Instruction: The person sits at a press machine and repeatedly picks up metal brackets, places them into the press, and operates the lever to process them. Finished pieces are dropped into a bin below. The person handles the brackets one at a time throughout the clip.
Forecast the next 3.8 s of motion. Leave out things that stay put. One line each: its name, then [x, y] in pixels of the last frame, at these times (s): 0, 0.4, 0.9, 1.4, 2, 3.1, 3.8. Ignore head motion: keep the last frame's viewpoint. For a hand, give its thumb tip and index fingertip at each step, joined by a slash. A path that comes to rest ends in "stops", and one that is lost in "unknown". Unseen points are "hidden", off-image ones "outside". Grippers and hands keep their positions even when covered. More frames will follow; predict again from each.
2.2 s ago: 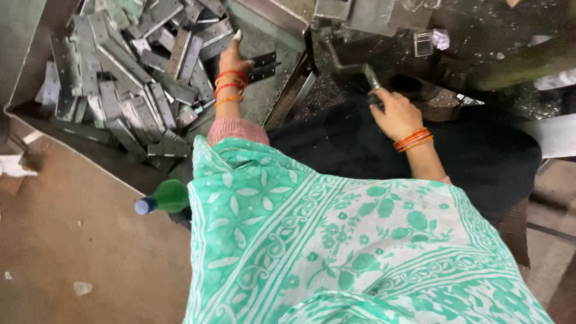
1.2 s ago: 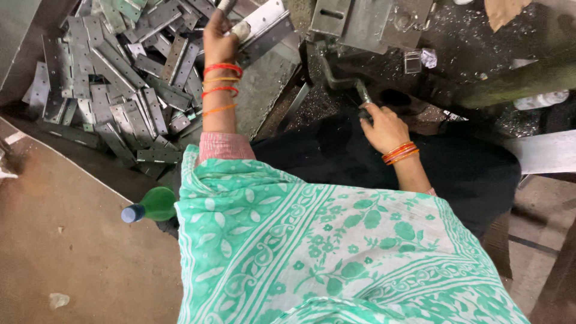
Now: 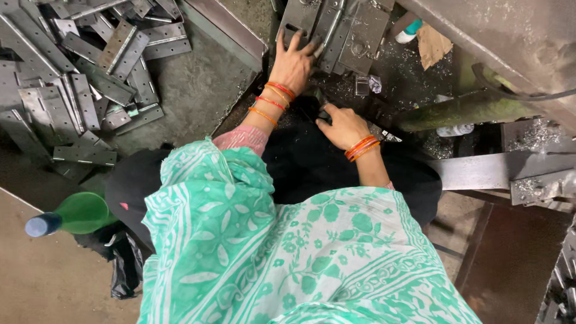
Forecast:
metal press lever: [319, 94] [315, 113] [318, 108] [323, 99] stops
metal hinge bracket: [333, 31] [332, 33] [338, 19] [342, 16] [340, 17] [330, 39] [354, 49]
left hand: [310, 73]/[316, 53] [313, 65]/[316, 52] [322, 47]/[323, 38] [333, 36]/[333, 27] [331, 37]/[333, 24] [315, 72]/[314, 61] [326, 41]/[330, 28]
right hand: [319, 123]/[327, 112] [310, 150]/[314, 137] [316, 144]/[321, 128] [328, 131]/[333, 117] [328, 135]/[333, 122] [322, 133]/[326, 121] [371, 64]/[375, 61]

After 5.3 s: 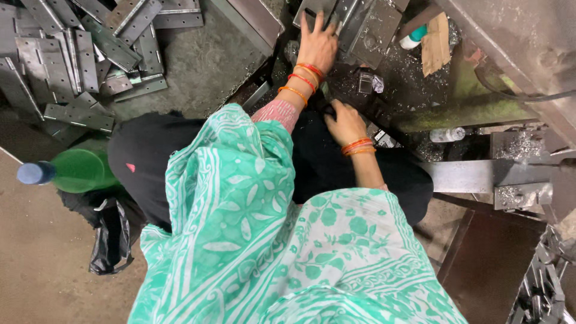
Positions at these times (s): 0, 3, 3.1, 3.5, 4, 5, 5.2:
metal hinge bracket: hidden hidden hidden [234, 48] [238, 49] [331, 35] [333, 33]
left hand: [333, 43]/[336, 26] [161, 41]/[156, 36] [161, 40]/[156, 34] [226, 59]/[225, 35] [230, 61]/[226, 29] [317, 75]/[325, 44] [320, 77]/[331, 48]
right hand: [325, 117]/[332, 103] [339, 117]/[339, 105] [338, 117]/[339, 104] [335, 117]/[336, 104] [331, 118]/[333, 106] [318, 124]/[322, 111] [317, 126]/[323, 111]

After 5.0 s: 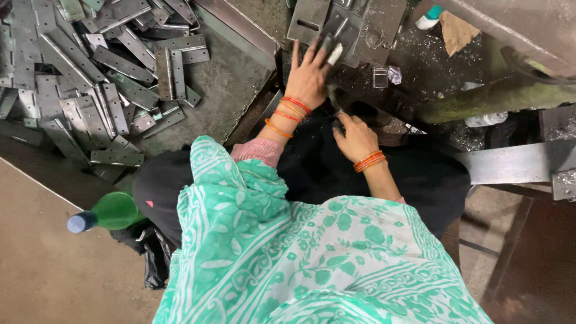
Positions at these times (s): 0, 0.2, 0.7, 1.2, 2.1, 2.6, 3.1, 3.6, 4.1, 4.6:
metal press lever: [333, 95] [332, 97] [331, 107] [336, 96] [332, 108] [339, 97] [334, 107] [334, 96] [338, 100] [338, 100]
metal hinge bracket: [337, 36] [339, 33] [349, 21] [349, 19] [356, 9] [354, 7] outside [343, 36] [337, 39] [356, 40]
left hand: [329, 80]/[332, 46] [331, 80]/[339, 49] [343, 64]/[349, 34] [345, 40]/[340, 23] [351, 27]/[350, 15] [352, 15]/[349, 12] [354, 11]/[352, 5] [331, 72]/[328, 59] [333, 53]/[329, 43] [332, 38]/[323, 10]
right hand: [335, 130]/[339, 115] [334, 131]/[339, 115] [329, 142]/[333, 127] [338, 129]/[344, 116] [331, 143]/[335, 128] [342, 130]/[349, 116] [332, 140]/[335, 127] [335, 128]/[341, 117] [360, 93]/[366, 77] [376, 63]/[382, 56]

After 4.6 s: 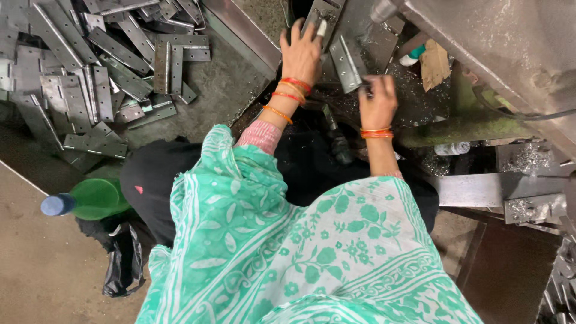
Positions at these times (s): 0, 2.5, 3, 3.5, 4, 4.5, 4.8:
metal press lever: [328, 115] [324, 125] [334, 111] [335, 108] [327, 108] [315, 112] [315, 113]
metal hinge bracket: [168, 67] [168, 67] [168, 67] [169, 71] [239, 71] [316, 30] [337, 55]
right hand: [364, 86]/[371, 80] [319, 155]/[325, 139] [335, 143]/[340, 128] [338, 140]/[340, 127] [330, 143]/[331, 131] [312, 146]/[317, 132] [312, 149]/[316, 132]

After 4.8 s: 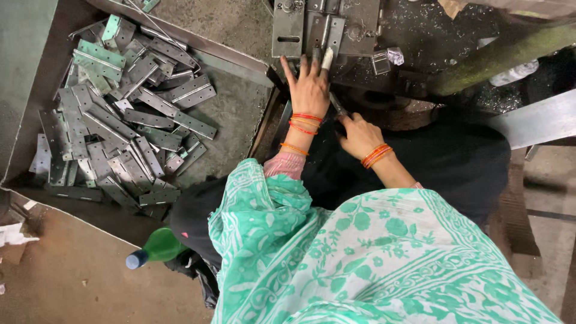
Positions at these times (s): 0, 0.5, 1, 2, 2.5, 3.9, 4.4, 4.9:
metal press lever: [333, 99] [337, 94] [343, 104] [348, 100] [349, 92] [347, 105] [344, 95] [347, 96]
metal hinge bracket: [325, 38] [330, 23] [332, 22] [338, 16] [339, 11] outside [336, 36] [330, 50]
left hand: [323, 82]/[323, 58] [328, 62]/[334, 33] [342, 51]/[330, 29] [344, 36]/[339, 31] [344, 26]/[341, 17] [342, 4]/outside [335, 72]/[331, 59] [334, 61]/[328, 50]
right hand: [341, 136]/[341, 118] [344, 129]/[349, 110] [347, 137]/[351, 122] [355, 129]/[360, 114] [360, 123]/[364, 106] [352, 138]/[352, 124] [352, 123]/[355, 110] [370, 85]/[373, 66]

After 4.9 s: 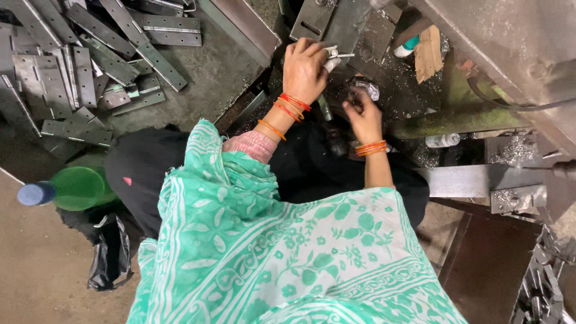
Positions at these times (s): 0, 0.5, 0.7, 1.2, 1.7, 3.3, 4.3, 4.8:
metal press lever: [323, 104] [323, 104] [323, 104] [316, 115] [321, 102] [320, 113] [317, 112] [327, 96]
metal hinge bracket: [333, 56] [359, 46] [338, 45] [341, 38] [341, 31] [349, 26] hidden hidden
metal hinge bracket: [162, 67] [162, 67] [162, 67] [162, 67] [162, 67] [162, 67] [162, 67] [153, 55]
left hand: [328, 68]/[326, 57] [331, 36]/[324, 16] [325, 68]/[321, 44] [332, 67]/[331, 50] [338, 51]/[329, 46] [343, 40]/[343, 34] unknown
right hand: [345, 104]/[351, 89] [372, 71]/[378, 67] [338, 82]/[338, 69] [312, 148]/[319, 128] [321, 135]/[329, 118] [314, 142]/[324, 126] [311, 146]/[316, 129] [330, 127]/[334, 112]

